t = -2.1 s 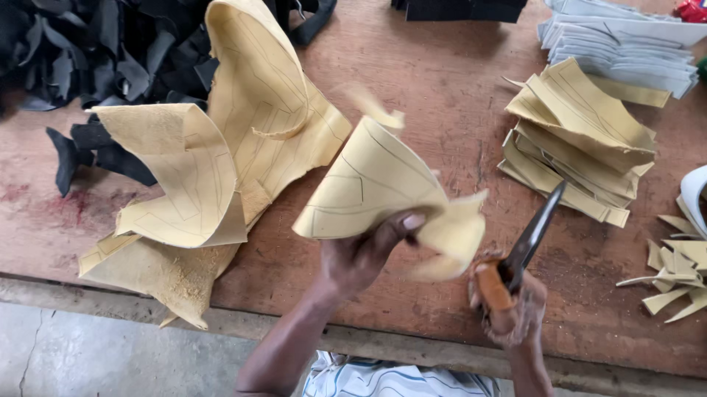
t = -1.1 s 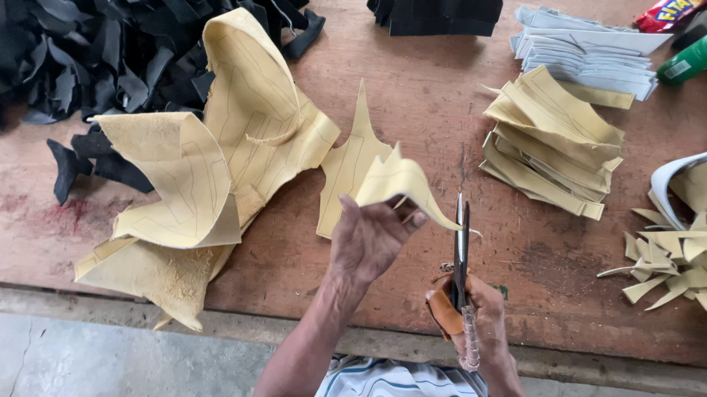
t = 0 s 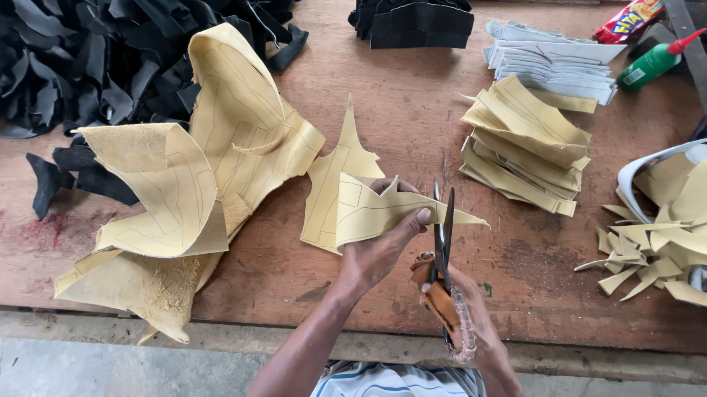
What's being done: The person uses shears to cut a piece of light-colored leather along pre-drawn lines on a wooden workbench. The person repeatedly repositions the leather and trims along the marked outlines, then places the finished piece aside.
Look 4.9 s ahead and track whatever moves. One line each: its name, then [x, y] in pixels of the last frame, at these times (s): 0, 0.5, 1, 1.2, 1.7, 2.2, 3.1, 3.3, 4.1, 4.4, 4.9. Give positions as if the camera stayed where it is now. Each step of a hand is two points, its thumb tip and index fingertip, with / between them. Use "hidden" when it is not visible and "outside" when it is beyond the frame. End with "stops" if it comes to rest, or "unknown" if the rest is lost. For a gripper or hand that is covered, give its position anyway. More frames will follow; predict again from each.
metal shears with orange wrapped handles: [442, 270] [438, 267] [467, 293] [470, 303] [448, 286] [455, 269] [432, 285] [432, 285] [435, 286] [439, 292] [439, 294]
marked tan leather piece with pointed tips: [359, 198] [361, 199] [358, 205] [351, 202] [379, 166] [369, 80] [357, 132] [357, 137] stops
left hand: [425, 215]/[412, 194] [424, 215]/[410, 195] [418, 253]/[415, 246] [403, 245]/[390, 213] [399, 205]/[396, 172] [389, 55]/[368, 2] [398, 227]/[392, 175] [400, 231]/[395, 178] [400, 236]/[394, 180] [401, 240]/[398, 188] [407, 243]/[399, 183]
right hand: [429, 283]/[423, 283] [426, 280]/[418, 282] [450, 320]/[446, 310] [461, 312]/[451, 315] [437, 308]/[429, 304] [436, 289]/[430, 281] [419, 304]/[423, 306] [416, 307]/[422, 306] [418, 310]/[421, 309] [423, 308]/[423, 312] [442, 311]/[427, 313]

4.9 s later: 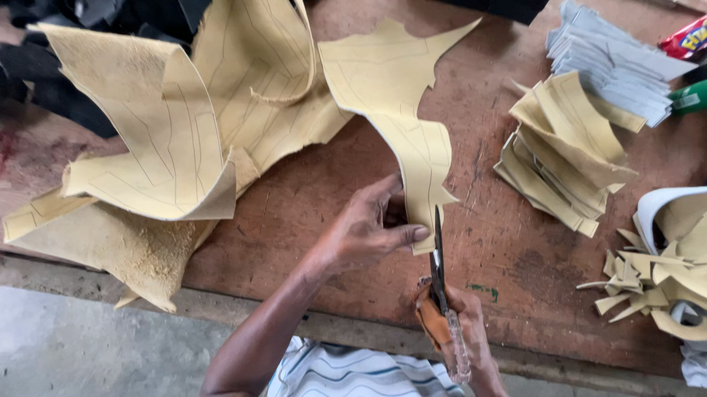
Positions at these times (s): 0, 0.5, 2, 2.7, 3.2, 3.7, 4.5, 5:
metal shears with orange wrapped handles: [439, 287] [433, 290] [432, 292] [431, 294] [424, 291] [428, 287] [428, 291] [432, 286]
marked tan leather piece with pointed tips: [398, 112] [393, 115] [397, 128] [397, 127] [397, 131] stops
left hand: [429, 239]/[426, 170] [417, 241]/[418, 181] [421, 235]/[425, 196] [422, 238]/[424, 198] [411, 215]/[416, 187] [415, 220]/[421, 195] [416, 220]/[417, 190] [420, 229]/[423, 202]
right hand: [443, 307]/[420, 301] [439, 306]/[415, 306] [414, 300]/[411, 303] [431, 310]/[411, 307] [411, 302]/[405, 305] [411, 295]/[406, 297] [410, 296]/[403, 303] [413, 282]/[403, 291]

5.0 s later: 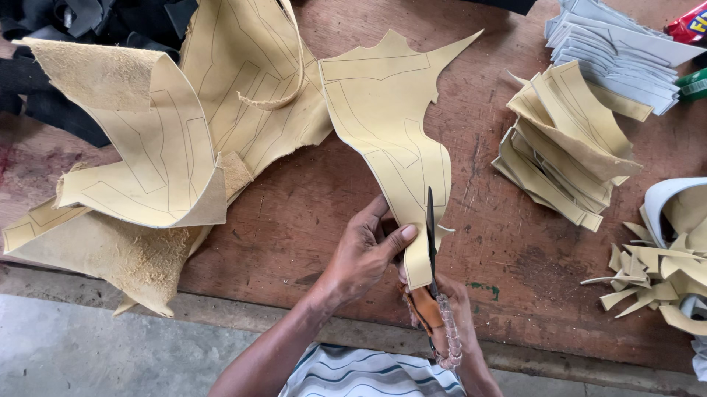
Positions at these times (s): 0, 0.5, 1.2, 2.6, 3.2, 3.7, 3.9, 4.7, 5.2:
metal shears with orange wrapped handles: [433, 285] [429, 284] [427, 276] [427, 286] [429, 295] [423, 297] [425, 299] [425, 299] [426, 305]
marked tan leather piece with pointed tips: [393, 132] [396, 135] [396, 136] [406, 157] [408, 157] [407, 159] [407, 159] [409, 162] [409, 168]
left hand: [416, 229]/[419, 200] [411, 221]/[411, 199] [407, 216]/[418, 212] [403, 240]/[411, 248] [404, 247]/[413, 254] [394, 235]/[391, 220] [393, 229]/[392, 213] [402, 240]/[399, 223] [404, 252]/[400, 234]
right hand: [413, 280]/[404, 289] [414, 284]/[404, 291] [431, 288]/[412, 294] [416, 310]/[417, 319] [414, 317]/[417, 327] [412, 323]/[413, 329] [416, 322]/[412, 326] [421, 317]/[412, 326] [417, 326]/[416, 335]

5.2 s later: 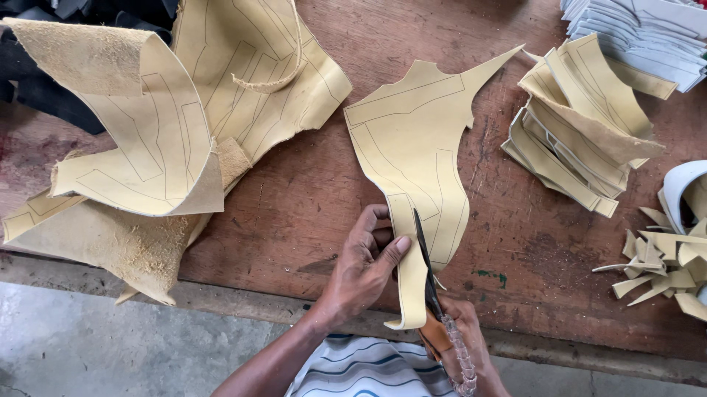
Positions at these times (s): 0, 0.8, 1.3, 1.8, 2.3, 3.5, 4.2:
metal shears with orange wrapped handles: [431, 292] [433, 281] [436, 277] [432, 281] [432, 281] [412, 294] [402, 291]
marked tan leather piece with pointed tips: [413, 152] [415, 145] [414, 152] [409, 151] [409, 151] [402, 159] [377, 139]
left hand: [407, 239]/[404, 221] [403, 217]/[398, 181] [409, 221]/[404, 186] [404, 220]/[399, 186] [405, 224]/[400, 186] [378, 222]/[381, 223] [325, 191]/[313, 162]
right hand: [421, 314]/[420, 322] [414, 308]/[407, 310] [413, 305]/[409, 302] [414, 302]/[408, 303] [419, 303]/[409, 301] [406, 317]/[399, 328] [388, 315]/[386, 315]

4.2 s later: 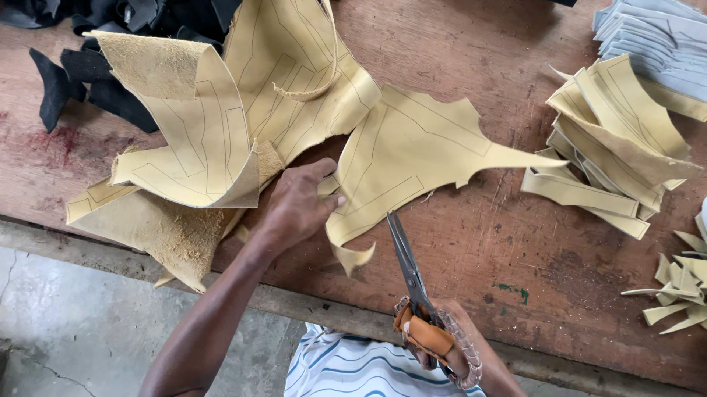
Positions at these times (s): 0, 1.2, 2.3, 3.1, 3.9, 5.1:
metal shears with orange wrapped handles: [420, 300] [410, 264] [415, 261] [417, 258] [397, 280] [455, 310]
marked tan leather piece with pointed tips: [403, 149] [449, 173] [445, 180] [447, 189] stops
narrow tan leather strip: hidden [359, 218] [371, 216] [380, 208] [369, 223] [533, 222]
left hand: [350, 196]/[341, 168] [385, 192]/[396, 177] [392, 206]/[394, 215] [393, 210]/[388, 216] [373, 221]/[366, 236] [528, 216]/[522, 218]
right hand: [404, 322]/[402, 323] [401, 295]/[398, 297] [406, 289]/[406, 285] [413, 279]/[409, 281] [387, 296]/[388, 305] [429, 328]/[433, 323]

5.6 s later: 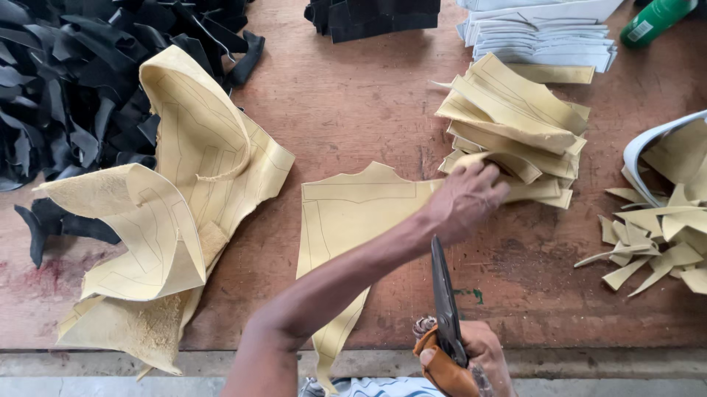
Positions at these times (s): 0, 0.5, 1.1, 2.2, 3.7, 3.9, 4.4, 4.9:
metal shears with orange wrapped handles: [449, 325] [464, 307] [442, 303] [445, 319] [415, 275] [409, 270] [414, 268] [422, 256]
marked tan leather piece with pointed tips: [353, 218] [353, 218] [353, 247] [270, 182] [287, 196] [280, 203] [289, 198] [299, 198]
narrow tan leather strip: [510, 163] [484, 155] stops
left hand: [474, 198]/[489, 195] [359, 214]/[351, 201] [346, 294]/[331, 263] [339, 211]/[328, 193] [366, 218]/[363, 207] [368, 219]/[368, 207] [372, 221]/[371, 211] [378, 229]/[379, 218]
right hand: [423, 351]/[428, 348] [438, 327]/[438, 329] [427, 320]/[422, 318] [429, 352]/[422, 333] [401, 284]/[396, 284] [393, 286]/[389, 274] [424, 290]/[399, 278] [414, 266]/[405, 269]

